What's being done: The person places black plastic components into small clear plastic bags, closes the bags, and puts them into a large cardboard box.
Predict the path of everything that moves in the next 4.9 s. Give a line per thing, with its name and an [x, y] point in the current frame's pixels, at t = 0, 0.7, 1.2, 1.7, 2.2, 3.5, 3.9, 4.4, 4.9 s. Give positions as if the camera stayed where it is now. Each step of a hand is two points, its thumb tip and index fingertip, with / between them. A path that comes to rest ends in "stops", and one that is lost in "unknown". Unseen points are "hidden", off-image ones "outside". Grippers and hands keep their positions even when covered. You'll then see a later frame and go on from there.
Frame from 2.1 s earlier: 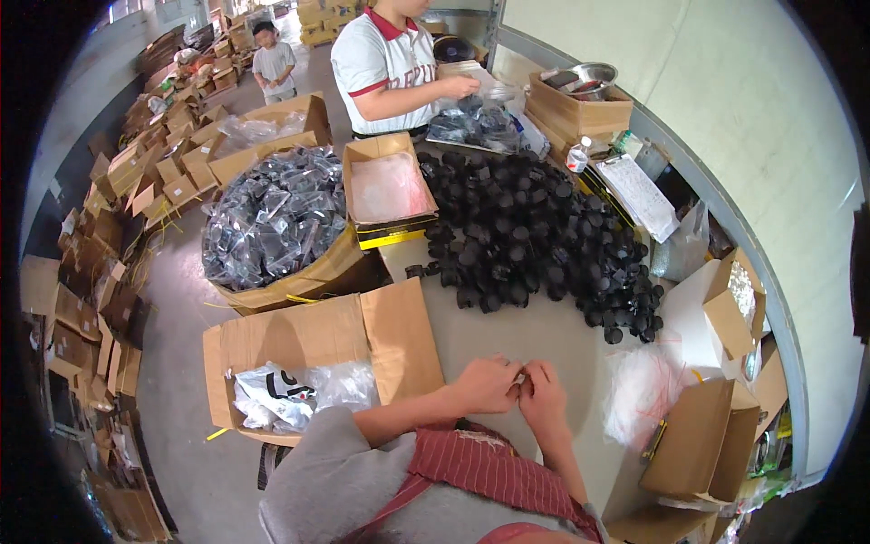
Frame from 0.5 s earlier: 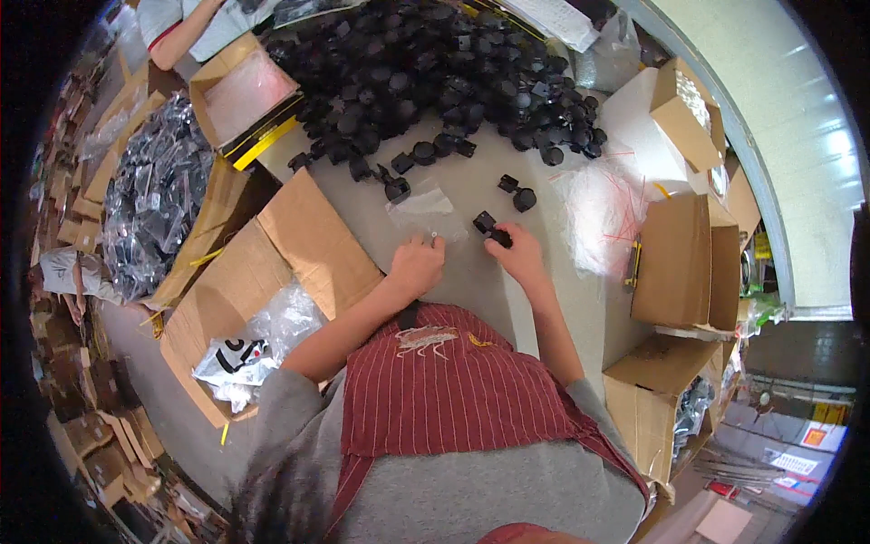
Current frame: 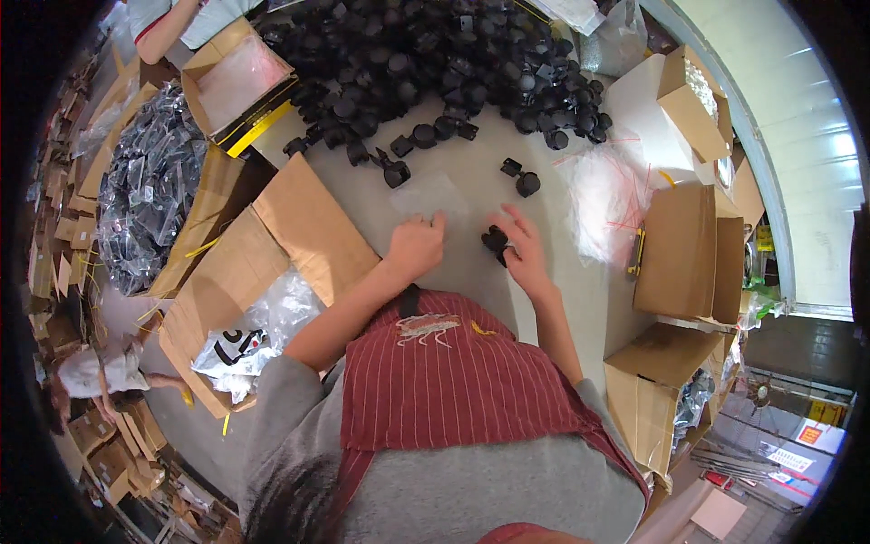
small clear zip bag: [427, 203] [429, 200] [431, 203] [443, 202] [454, 201] [469, 194] [466, 188] [454, 195] [449, 192]
black plastic component: [496, 245] [487, 244] [476, 237] [469, 237] [482, 235] [474, 211] [473, 206] [467, 201] [455, 195]
left hand: [438, 233]/[436, 223] [443, 233]/[443, 222] [452, 243]/[460, 218] [459, 234]/[470, 214] [475, 235]/[485, 222] [461, 231]/[460, 220] [456, 215]/[448, 210] [458, 229]/[453, 225] [456, 230]/[450, 227]
right hand: [506, 247]/[492, 220] [492, 244]/[483, 249] [467, 248]/[479, 240] [476, 245]/[472, 236] [473, 251]/[477, 237] [473, 231]/[475, 235] [478, 225]/[475, 231] [470, 236]/[464, 231] [458, 251]/[449, 226]

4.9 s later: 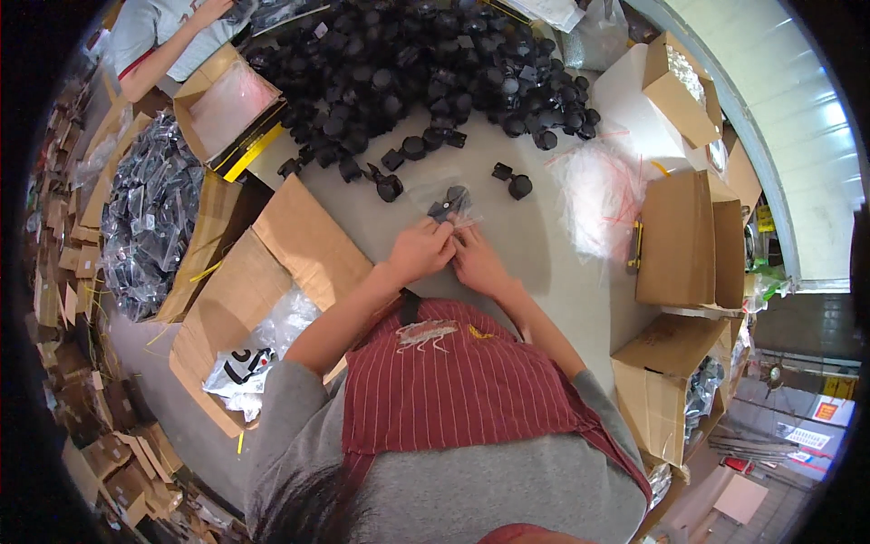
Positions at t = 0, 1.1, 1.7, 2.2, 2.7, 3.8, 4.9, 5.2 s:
small clear zip bag: [443, 201] [443, 212] [447, 211] [437, 208] [436, 215] [418, 198] [423, 206] [440, 209]
black plastic component: [449, 204] [434, 197] [438, 195] [431, 196] [430, 197] [424, 190] [416, 193] [432, 196]
black plastic component: [513, 181] [513, 181] [507, 205] [480, 262] [491, 275] [441, 250] [440, 250] [454, 248]
left hand: [452, 238]/[446, 236] [436, 249]/[430, 242] [444, 258]/[431, 250] [479, 247]/[460, 243] [482, 258]/[465, 252] [429, 239]/[427, 230] [422, 232]/[415, 221] [439, 245]/[434, 236]
right hand: [456, 259]/[446, 234] [457, 266]/[436, 243] [498, 212]/[509, 210] [490, 272]/[477, 258] [502, 257]/[481, 262] [436, 237]/[438, 238] [441, 240]/[441, 241] [460, 236]/[462, 237]

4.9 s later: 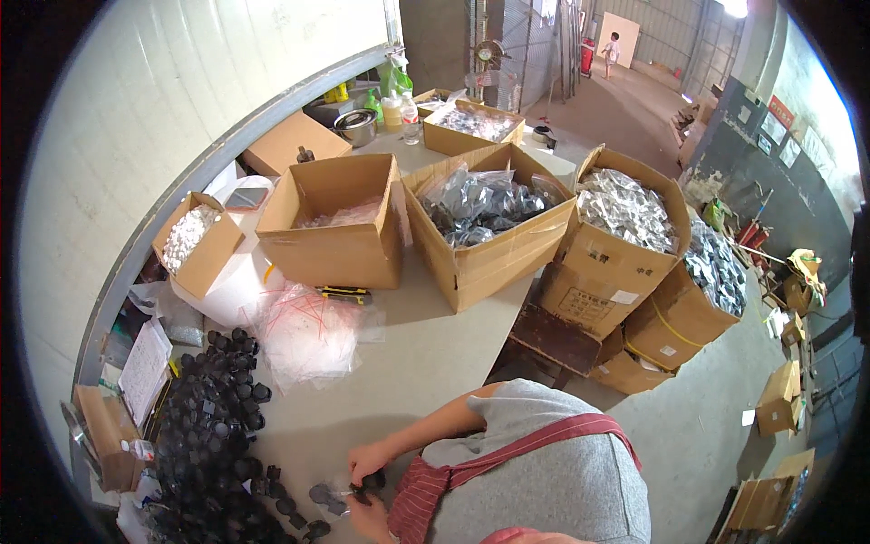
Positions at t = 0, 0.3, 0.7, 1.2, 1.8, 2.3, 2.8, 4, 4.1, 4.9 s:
small clear zip bag: [333, 495] [333, 485] [335, 491] [337, 495] [343, 493] [341, 495] [342, 486] [351, 501] [352, 502] [365, 508]
black plastic component: [368, 484] [364, 474] [360, 478] [353, 483] [353, 485] [349, 494] [348, 488] hidden hidden hidden
left hand: [357, 492]/[350, 496] [366, 483]/[359, 486] [369, 491]/[363, 494] [372, 494]/[370, 499] [376, 488]/[375, 495] [383, 484]/[379, 491] [382, 476]/[374, 482] [349, 497]/[340, 500] [344, 501]/[332, 506] [361, 498]/[354, 499]
right hand: [358, 486]/[361, 482] [352, 473]/[355, 466] [376, 483]/[362, 477] [375, 481]/[366, 471] [363, 473]/[341, 477] [372, 477]/[351, 489] [361, 477]/[340, 485] [361, 484]/[351, 490] [355, 482]/[349, 487] [366, 487]/[355, 487]

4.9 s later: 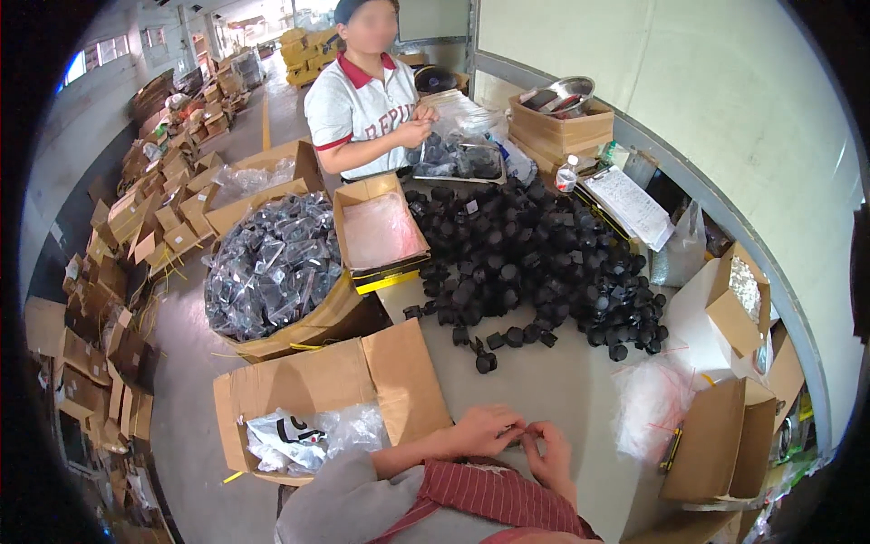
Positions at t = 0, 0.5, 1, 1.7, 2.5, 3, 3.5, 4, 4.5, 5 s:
small clear zip bag: [507, 432] [501, 438] [502, 440] [556, 439] hidden hidden hidden hidden hidden hidden
small clear zip bag: hidden hidden hidden hidden hidden hidden hidden [677, 347] [526, 409] [504, 413]
left hand: [517, 432]/[520, 426] [497, 421]/[497, 415] [493, 415]/[491, 410] [537, 464]/[545, 465] [494, 417]/[502, 405] [493, 417]/[500, 407] [491, 421]/[500, 413] [525, 421]/[527, 394] [513, 411]/[516, 396] [458, 384]/[451, 366]
right hand: [524, 438]/[529, 429] [521, 444]/[525, 441] [530, 458]/[535, 454] [562, 441]/[535, 441] [656, 434]/[661, 427] [676, 367]/[685, 355] [670, 358]/[670, 352] [687, 384]/[694, 370] [548, 441]/[542, 442] [527, 437]/[526, 443]

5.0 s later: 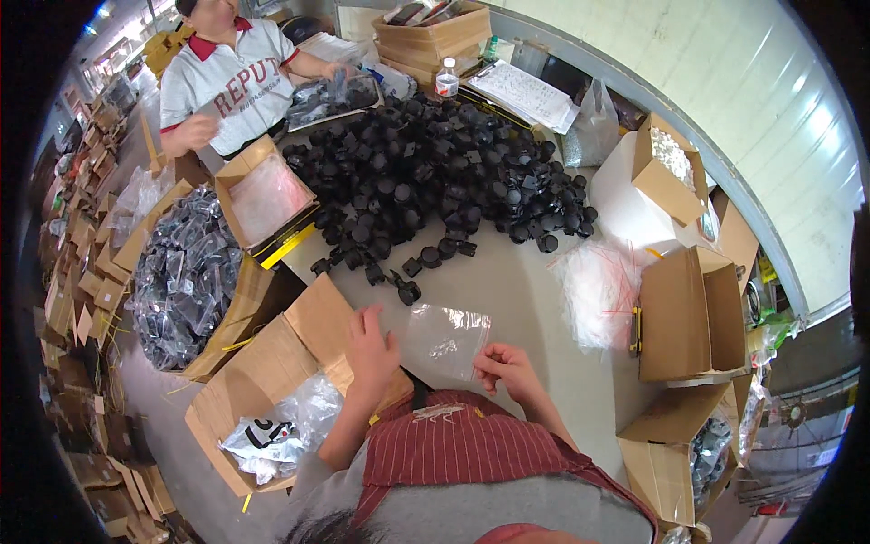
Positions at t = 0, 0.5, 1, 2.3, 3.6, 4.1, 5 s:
small clear zip bag: [446, 341] [463, 362] [440, 326] [345, 296] [428, 309] [436, 317] [440, 334]
black plastic component: [406, 290] [406, 290] [406, 290] [403, 281] [483, 346] [469, 359] [477, 346]
left hand: [389, 326]/[374, 311] [477, 361]/[468, 363] [445, 347]/[440, 343] [347, 326]/[343, 315] [445, 340]/[447, 320] [450, 349]/[448, 343] [464, 361]/[468, 328]
right hand: [479, 360]/[480, 365] [476, 368]/[476, 374] [483, 343]/[484, 329] [408, 306]/[395, 280] [490, 330]/[474, 332] [469, 348]/[462, 347] [491, 339]/[479, 335]

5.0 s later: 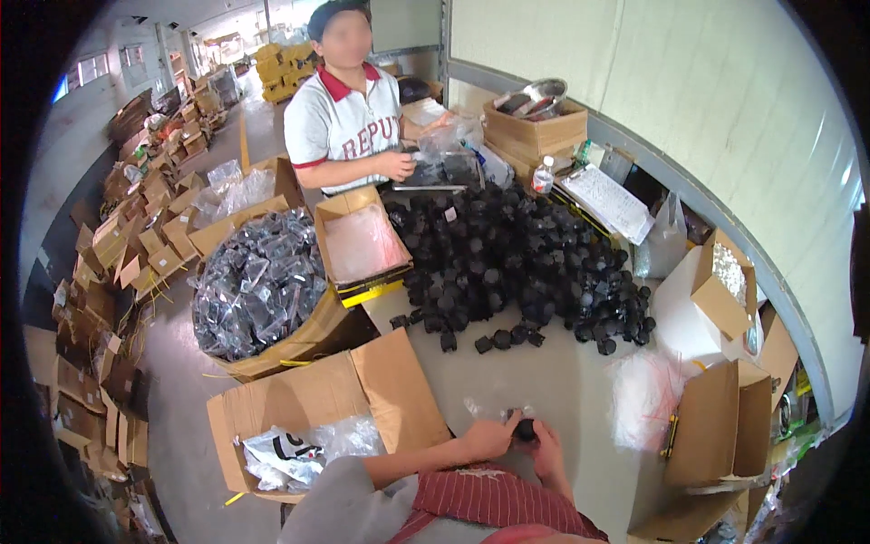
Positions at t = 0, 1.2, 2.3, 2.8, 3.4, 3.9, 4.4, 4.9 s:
small clear zip bag: [489, 409] [491, 393] [506, 380] [496, 390] [493, 381] [498, 383] [494, 394] [498, 392]
black plastic component: [522, 427] [519, 430] [515, 413] [506, 403] [495, 389] [499, 369] [493, 380] [494, 378]
left hand: [505, 439]/[517, 410] [503, 430]/[521, 405] [497, 421]/[500, 404] [490, 425]/[490, 412] [491, 418]/[488, 412] [487, 418]/[487, 409] [483, 429]/[482, 420] [490, 428]/[486, 420]
right hand: [536, 424]/[526, 418] [517, 436]/[518, 424] [517, 423]/[513, 425] [504, 426]/[511, 415] [503, 434]/[497, 415] [481, 412]/[479, 386] [502, 393]/[496, 375] [504, 361]/[503, 340]

